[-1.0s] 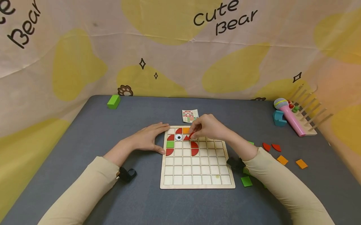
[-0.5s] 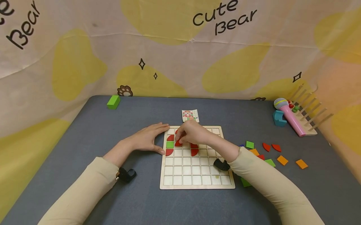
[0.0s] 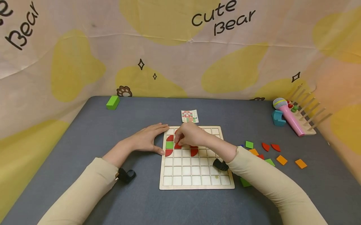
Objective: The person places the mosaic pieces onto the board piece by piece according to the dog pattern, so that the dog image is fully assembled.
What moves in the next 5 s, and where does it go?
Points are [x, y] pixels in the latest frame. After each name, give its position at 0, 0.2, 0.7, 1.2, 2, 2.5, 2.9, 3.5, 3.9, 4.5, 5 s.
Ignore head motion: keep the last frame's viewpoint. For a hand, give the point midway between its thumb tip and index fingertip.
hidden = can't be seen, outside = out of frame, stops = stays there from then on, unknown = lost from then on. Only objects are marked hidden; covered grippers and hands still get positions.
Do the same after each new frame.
red quarter-circle tile: [266, 146] [266, 146] [266, 146] [266, 146] [266, 146] [266, 146] [265, 146] [259, 142] [243, 134] [208, 135] [182, 146]
right hand: [175, 145] [175, 145] [177, 143] [198, 129] [246, 133] [262, 143] [262, 146] [258, 143] [240, 138] [205, 139] [180, 147]

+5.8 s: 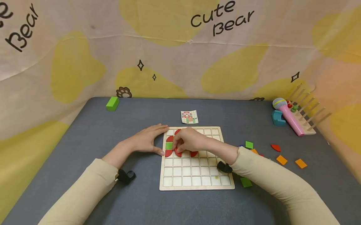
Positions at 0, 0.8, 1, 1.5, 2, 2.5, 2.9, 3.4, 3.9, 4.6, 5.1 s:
orange square tile: [254, 151] [254, 151] [254, 151] [254, 151] [254, 151] [254, 151] [253, 152] [253, 153] [248, 147] [213, 146] [193, 147]
right hand: [173, 152] [174, 152] [175, 151] [197, 136] [225, 133] [245, 144] [251, 152] [252, 153] [246, 147] [210, 145] [190, 145]

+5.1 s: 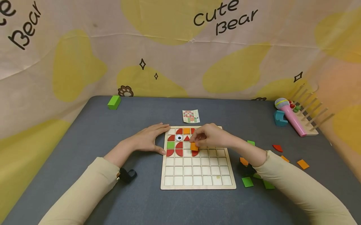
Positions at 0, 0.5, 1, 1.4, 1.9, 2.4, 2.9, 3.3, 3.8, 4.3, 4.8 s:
orange square tile: [195, 146] [188, 151] stops
green square tile: [251, 143] [251, 143] [251, 143] [251, 143] [251, 143] [251, 143] [251, 143] [251, 144] [251, 143] [239, 138] [210, 142]
right hand: [191, 144] [185, 149] [186, 150] [185, 151] [190, 144] [214, 132] [243, 136] [250, 143] [249, 144] [238, 137] [208, 141]

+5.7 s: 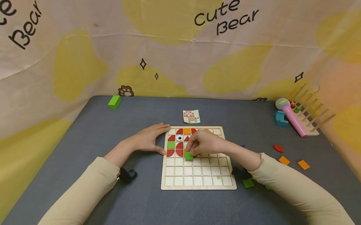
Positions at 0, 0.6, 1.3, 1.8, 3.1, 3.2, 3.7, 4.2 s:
green square tile: [249, 171] [249, 171] [249, 171] [249, 171] [249, 171] [249, 171] [251, 169] [226, 161]
right hand: [187, 154] [186, 160] [194, 150] [225, 140] [247, 173] [247, 172] [249, 169] [222, 162]

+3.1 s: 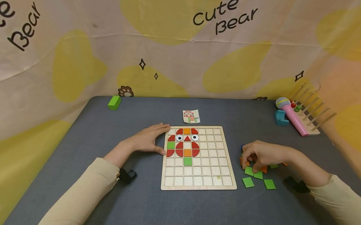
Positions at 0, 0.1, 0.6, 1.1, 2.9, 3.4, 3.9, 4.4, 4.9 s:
green square tile: [249, 171] [249, 171] [251, 169] [225, 161] [188, 171] stops
right hand: [246, 173] [247, 172] [249, 169] [222, 162] [186, 169] [188, 163] [211, 152] [237, 172] [244, 182]

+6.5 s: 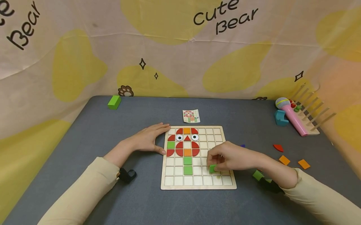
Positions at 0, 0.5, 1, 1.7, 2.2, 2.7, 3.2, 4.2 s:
green square tile: [213, 169] [197, 171] [189, 178] stops
right hand: [211, 170] [193, 170] [187, 176] [188, 179] [188, 173] [213, 147] [242, 149] [259, 168]

